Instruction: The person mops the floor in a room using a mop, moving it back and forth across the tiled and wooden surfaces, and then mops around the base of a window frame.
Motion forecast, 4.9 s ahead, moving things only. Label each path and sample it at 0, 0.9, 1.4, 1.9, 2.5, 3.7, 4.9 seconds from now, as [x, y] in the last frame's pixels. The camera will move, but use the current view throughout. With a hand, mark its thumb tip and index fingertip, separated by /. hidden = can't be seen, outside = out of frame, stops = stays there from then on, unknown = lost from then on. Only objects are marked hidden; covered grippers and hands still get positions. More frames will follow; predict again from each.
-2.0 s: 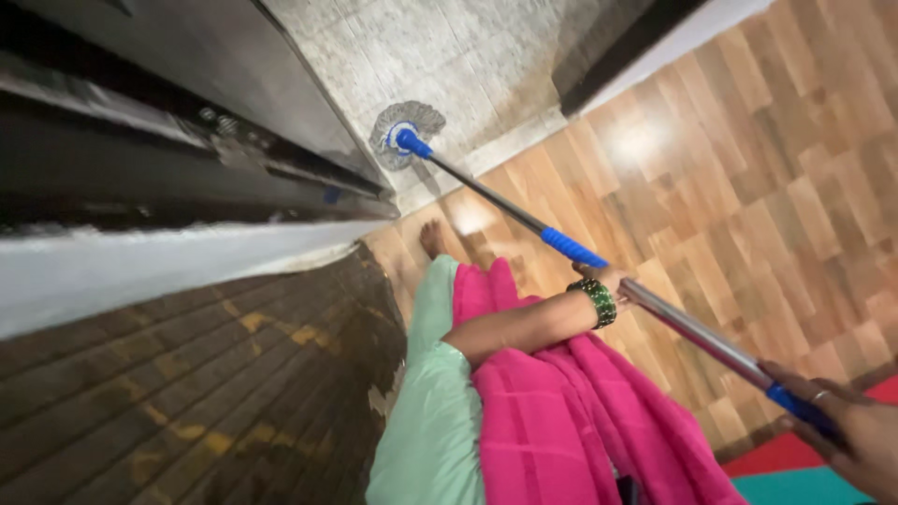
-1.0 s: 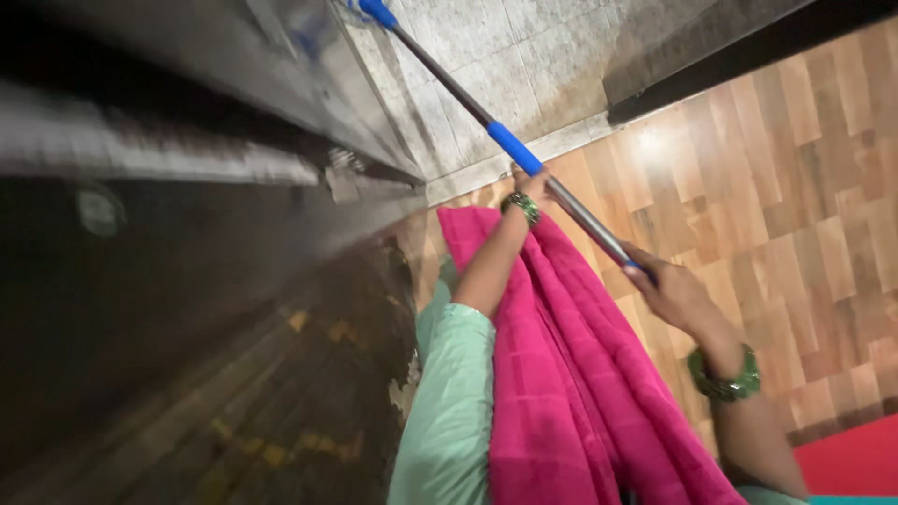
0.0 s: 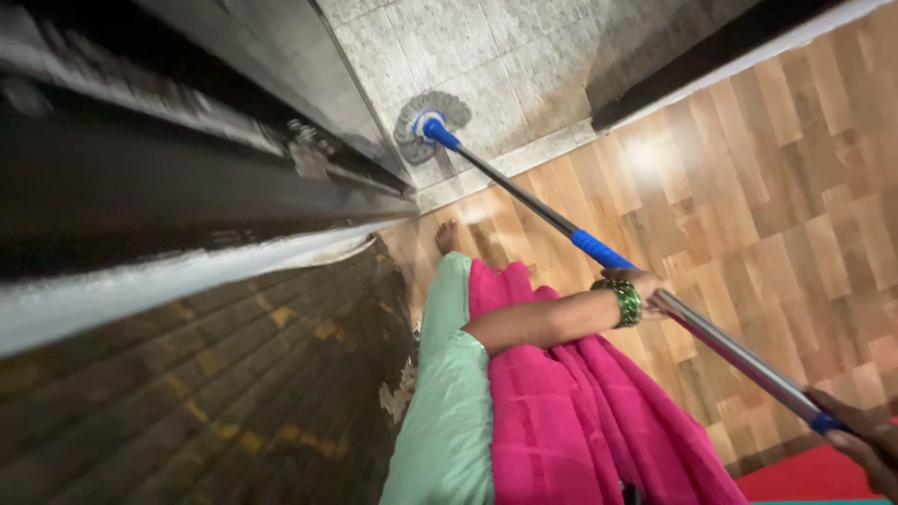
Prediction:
spin mop with blue and steel handle: [598, 250] [509, 147] [652, 288] [604, 203] [553, 100] [671, 175] [701, 255]
left hand: [669, 282]/[662, 279] [548, 172]/[528, 167] [727, 332]/[722, 335] [650, 248]/[645, 248] [580, 135]/[569, 133] [704, 221]/[693, 227] [745, 294]/[739, 302]
right hand: [821, 427]/[806, 384] [595, 286]/[598, 245] [853, 486]/[841, 430] [724, 372]/[730, 331] [626, 246]/[629, 209] [775, 353]/[791, 316] [831, 502]/[837, 452]

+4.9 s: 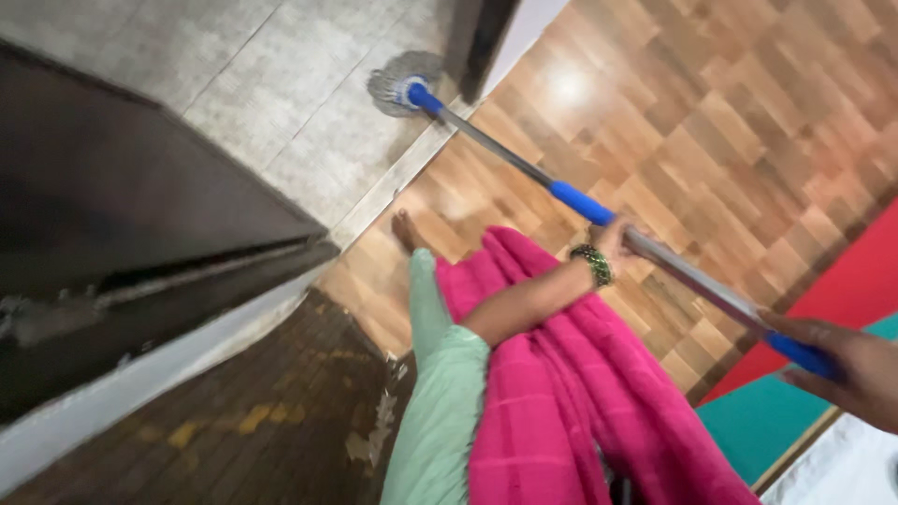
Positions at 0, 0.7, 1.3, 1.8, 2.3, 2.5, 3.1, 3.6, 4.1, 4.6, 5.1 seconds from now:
spin mop with blue and steel handle: [579, 202] [501, 164] [412, 127] [535, 225] [490, 228] [432, 204] [333, 193] [468, 254] [506, 266] [348, 209] [466, 242]
left hand: [634, 216]/[634, 224] [548, 178]/[544, 186] [461, 138]/[439, 139] [594, 225]/[558, 229] [552, 225]/[538, 230] [494, 198]/[489, 202] [387, 185]/[365, 189] [537, 233]/[533, 234] [580, 254]/[583, 256] [407, 197]/[395, 196] [526, 237]/[510, 233]
right hand: [770, 380]/[759, 330] [655, 315]/[651, 262] [545, 243]/[531, 199] [743, 342]/[716, 293] [713, 307]/[693, 276] [605, 295]/[590, 255] [476, 295]/[448, 251] [707, 327]/[653, 285] [724, 375]/[695, 324] [487, 328]/[473, 289] [634, 380]/[617, 337]

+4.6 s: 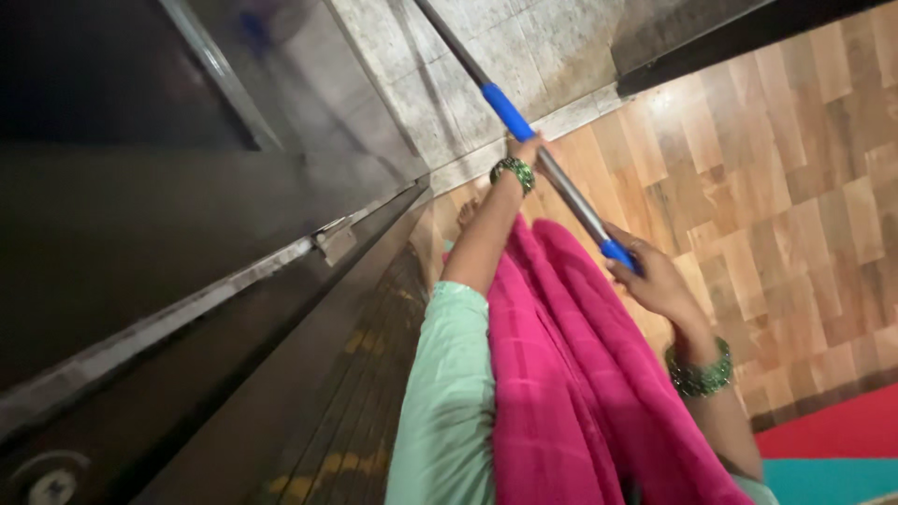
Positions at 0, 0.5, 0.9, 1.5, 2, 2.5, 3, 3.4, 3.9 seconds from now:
spin mop with blue and steel handle: [507, 112] [603, 188] [668, 277] [630, 174] [571, 80] [704, 221] [699, 187] [655, 78] [663, 82]
left hand: [553, 129]/[540, 125] [654, 210]/[635, 202] [731, 312]/[716, 308] [681, 217]/[675, 215] [602, 109]/[583, 104] [754, 266]/[709, 247] [737, 234]/[690, 218] [658, 110]/[646, 113] [683, 123]/[662, 107]
right hand: [611, 264]/[611, 224] [746, 366]/[744, 321] [860, 485]/[860, 445] [772, 350]/[776, 312] [657, 242]/[663, 205] [863, 447]/[872, 400] [835, 385]/[852, 347] [710, 245]/[709, 208] [718, 253]/[728, 217]

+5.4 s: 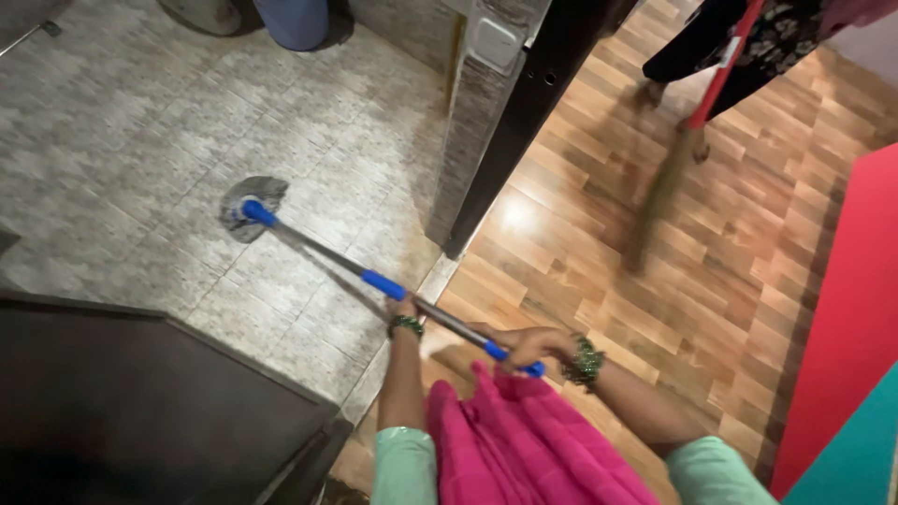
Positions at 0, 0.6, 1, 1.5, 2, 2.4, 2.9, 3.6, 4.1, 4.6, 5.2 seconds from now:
spin mop with blue and steel handle: [382, 283] [482, 310] [483, 322] [373, 289] [364, 296] [448, 331] [442, 324] [343, 294] [493, 326] [433, 304] [360, 269]
left hand: [415, 281]/[387, 287] [509, 299]/[510, 302] [509, 317]/[513, 322] [398, 284]/[397, 288] [391, 291]/[389, 294] [473, 318]/[470, 319] [476, 314]/[471, 317] [374, 290]/[372, 293] [523, 316]/[516, 319] [465, 296]/[461, 302] [394, 270]/[396, 271]
right hand: [512, 375]/[469, 325] [678, 364]/[627, 322] [675, 379]/[635, 344] [500, 345]/[475, 312] [493, 339]/[470, 325] [647, 366]/[587, 344] [623, 367]/[587, 333] [474, 351]/[443, 317] [688, 371]/[643, 331] [584, 368]/[559, 334] [483, 342]/[463, 313]

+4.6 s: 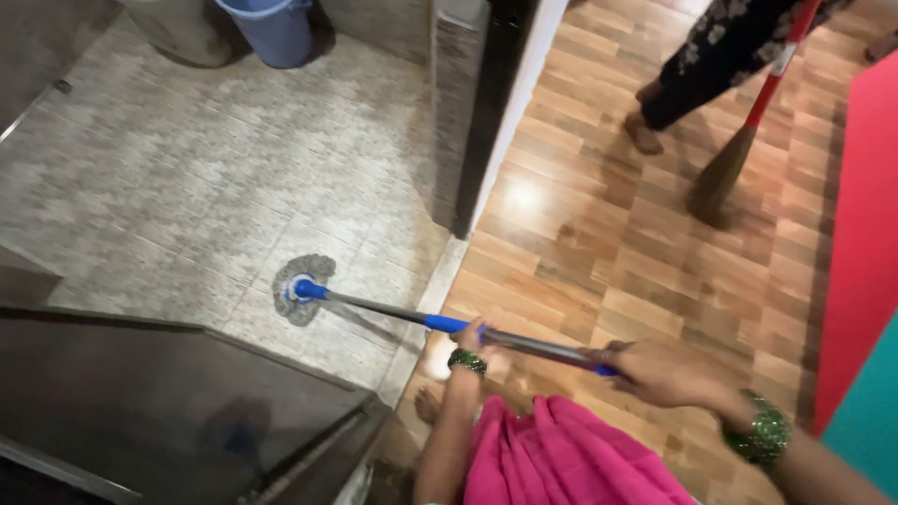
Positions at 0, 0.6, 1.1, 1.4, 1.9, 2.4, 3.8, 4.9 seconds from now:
spin mop with blue and steel handle: [445, 324] [367, 297] [524, 306] [499, 296] [376, 243] [415, 267] [408, 245] [495, 308]
left hand: [480, 306]/[477, 312] [404, 289]/[406, 290] [567, 304]/[563, 305] [542, 299]/[539, 300] [389, 245]/[410, 245] [450, 260]/[453, 267] [442, 246]/[440, 248] [541, 304]/[527, 303]
right hand: [606, 386]/[577, 350] [497, 364]/[474, 334] [727, 374]/[689, 327] [670, 365]/[631, 328] [470, 316]/[445, 290] [517, 369]/[502, 336] [477, 363]/[473, 329] [634, 436]/[620, 380]

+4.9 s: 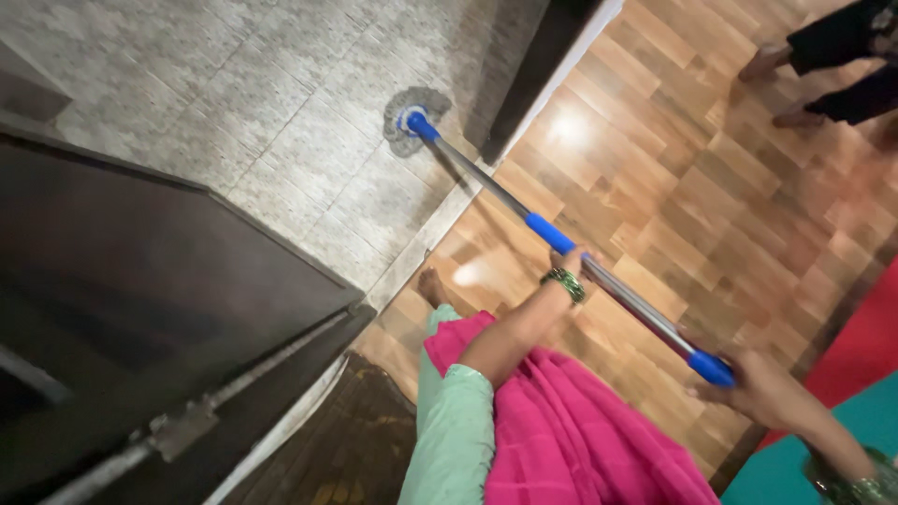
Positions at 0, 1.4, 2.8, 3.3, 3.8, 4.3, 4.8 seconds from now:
spin mop with blue and steel handle: [549, 233] [534, 286] [500, 328] [489, 336] [330, 302] [510, 347] [554, 376]
left hand: [589, 239]/[571, 235] [584, 278]/[571, 280] [558, 313]/[551, 309] [546, 327]/[504, 331] [383, 286]/[358, 288] [567, 332]/[556, 326] [611, 367]/[567, 363]
right hand: [686, 386]/[683, 332] [758, 414]/[734, 363] [763, 448]/[710, 395] [724, 478]/[698, 418] [472, 420]/[459, 379] [739, 499]/[712, 441] outside/[763, 459]

